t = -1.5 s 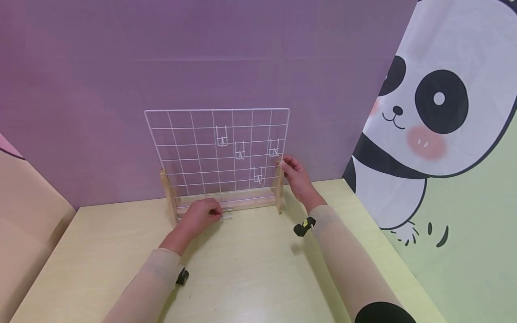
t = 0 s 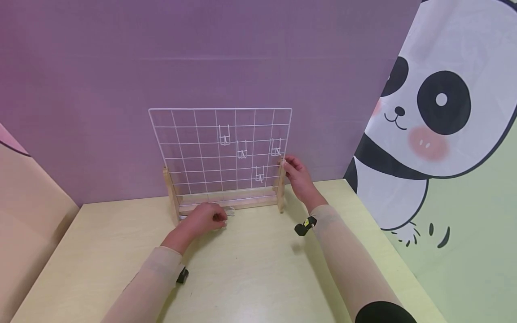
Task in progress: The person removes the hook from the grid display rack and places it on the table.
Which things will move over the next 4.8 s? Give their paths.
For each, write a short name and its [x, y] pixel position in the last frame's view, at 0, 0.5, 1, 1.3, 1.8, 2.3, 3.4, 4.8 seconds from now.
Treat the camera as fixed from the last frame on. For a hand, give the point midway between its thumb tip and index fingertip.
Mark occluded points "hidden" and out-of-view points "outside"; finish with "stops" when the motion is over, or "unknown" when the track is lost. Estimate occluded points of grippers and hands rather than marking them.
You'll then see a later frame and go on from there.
left hand: [220, 222] [220, 220] [221, 207] [219, 196] [217, 170] [218, 149] [222, 142] [216, 142]

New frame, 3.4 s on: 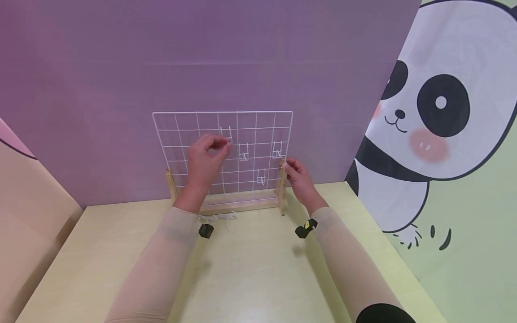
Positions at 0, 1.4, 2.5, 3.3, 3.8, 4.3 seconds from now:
white metal hook: [227, 138] [228, 144] [225, 166] [232, 180] [238, 188] [245, 196]
left hand: [224, 144] [218, 144] [214, 167] [224, 183] [230, 190] [237, 197]

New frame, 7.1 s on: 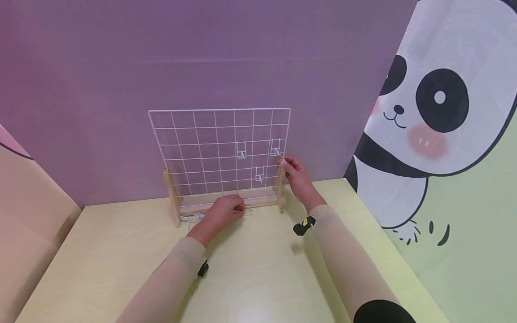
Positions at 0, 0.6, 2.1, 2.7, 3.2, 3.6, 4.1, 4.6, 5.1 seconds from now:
left hand: [237, 211] [238, 215] [237, 217] [234, 185] [236, 164] [238, 159] stops

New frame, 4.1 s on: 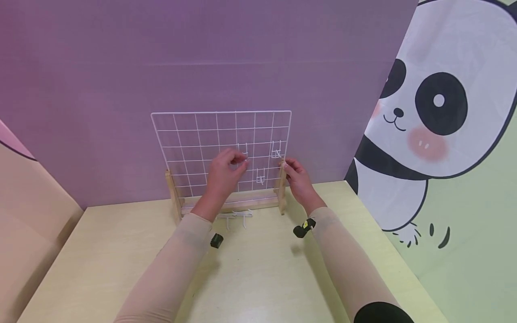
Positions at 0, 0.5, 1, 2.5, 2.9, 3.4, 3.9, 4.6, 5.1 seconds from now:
white metal hook: [243, 154] [243, 154] [243, 153] [243, 157] [243, 164] [241, 171] [240, 175] [243, 184] [247, 189]
left hand: [241, 161] [241, 160] [240, 157] [237, 159] [235, 165] [233, 171] [232, 176] [234, 186] [238, 189]

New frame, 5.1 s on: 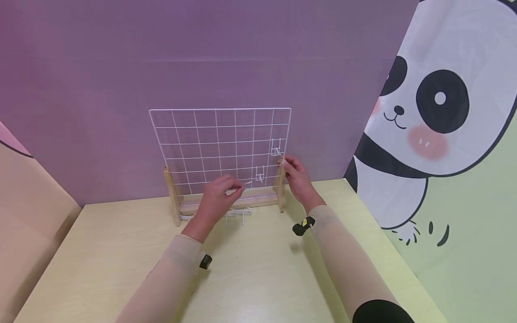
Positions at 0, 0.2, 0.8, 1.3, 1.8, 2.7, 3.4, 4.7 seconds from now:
white metal hook: [246, 187] [249, 189] [256, 194] [259, 198] [262, 202] [266, 206] stops
left hand: [237, 187] [240, 190] [247, 195] [250, 200] [253, 202] [255, 206] [252, 208] [256, 215]

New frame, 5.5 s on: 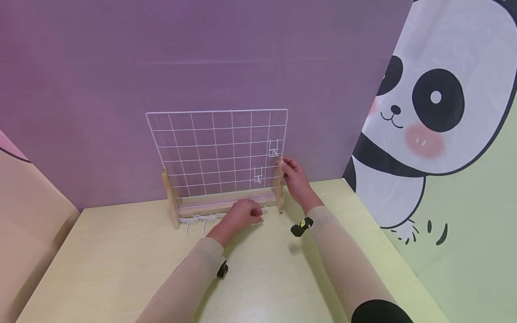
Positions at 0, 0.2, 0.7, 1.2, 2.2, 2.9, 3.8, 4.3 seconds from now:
left hand: [255, 216] [255, 215] [253, 199] [253, 183] [255, 183] [253, 182] [252, 176] [246, 181]

